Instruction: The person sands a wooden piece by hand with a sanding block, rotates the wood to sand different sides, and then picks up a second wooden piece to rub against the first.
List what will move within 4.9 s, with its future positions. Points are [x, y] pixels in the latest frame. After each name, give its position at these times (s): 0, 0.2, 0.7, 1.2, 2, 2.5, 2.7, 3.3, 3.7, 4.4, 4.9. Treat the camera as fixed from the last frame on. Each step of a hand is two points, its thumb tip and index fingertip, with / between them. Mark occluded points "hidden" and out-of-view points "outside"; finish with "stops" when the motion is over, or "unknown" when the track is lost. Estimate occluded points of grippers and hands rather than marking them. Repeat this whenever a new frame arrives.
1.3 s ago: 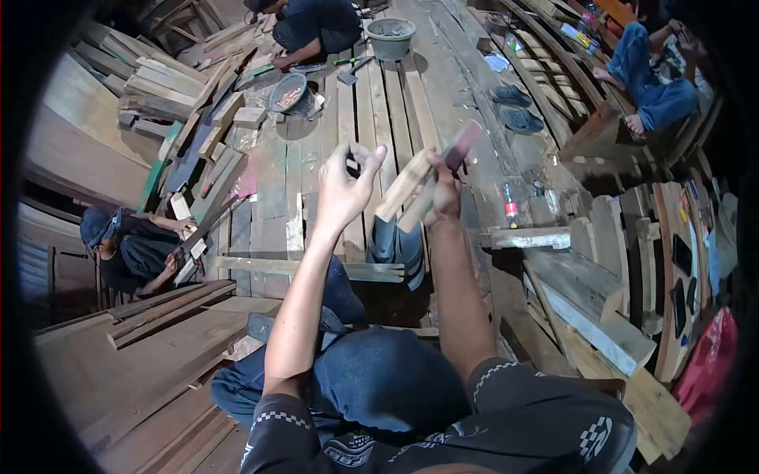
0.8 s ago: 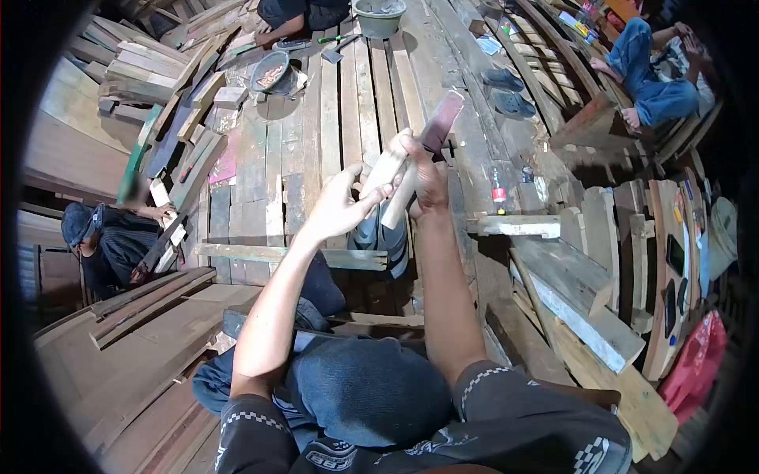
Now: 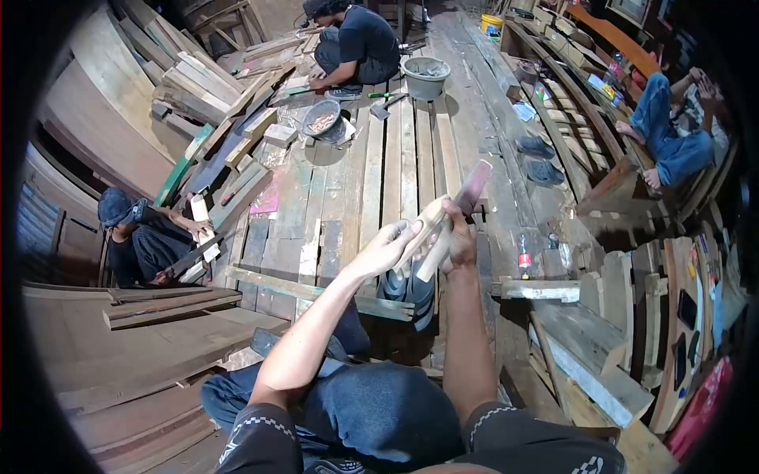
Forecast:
small pale wooden piece: [421, 231] [421, 223] [424, 229] [429, 223] [428, 226] [411, 215] [393, 206] [417, 206] [409, 198] [398, 199] [416, 208]
sanding block with purple sandpaper: [455, 219] [455, 219] [458, 221] [459, 221] [459, 222] [443, 216] [418, 214] [447, 216] [439, 218] [458, 224] [447, 224]
left hand: [418, 221]/[422, 240] [423, 224]/[417, 234] [425, 228]/[424, 244] [425, 238]/[416, 222] [430, 237]/[413, 235] [411, 218]/[406, 220] [398, 207]/[393, 195] [415, 221]/[405, 200] [407, 213]/[395, 192] [402, 212]/[387, 193] [418, 224]/[404, 205]
right hand: [446, 204]/[438, 210] [445, 203]/[430, 204] [452, 204]/[430, 207] [460, 200]/[429, 204] [458, 203]/[436, 209] [440, 202]/[432, 204] [413, 212]/[421, 208] [435, 212]/[432, 206] [437, 212]/[425, 208] [468, 203]/[443, 214] [455, 206]/[430, 227]

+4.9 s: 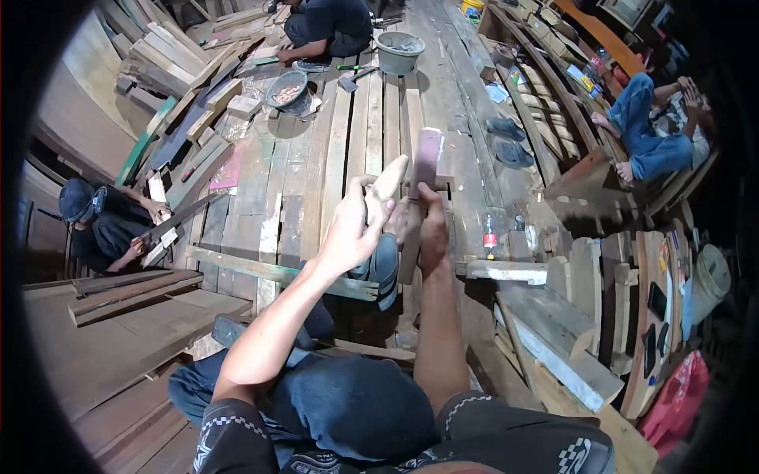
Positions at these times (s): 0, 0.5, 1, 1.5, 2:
small pale wooden piece: [387, 185] [377, 183] [382, 189] [388, 201] [385, 198]
left hand: [388, 202]/[373, 181] [381, 198]/[368, 185] [388, 204]/[371, 186] [394, 213]/[380, 196] [393, 208]/[380, 195]
right hand: [428, 184]/[400, 206] [417, 190]/[391, 202] [419, 189]/[392, 204] [412, 196]/[402, 208] [410, 198]/[410, 194]

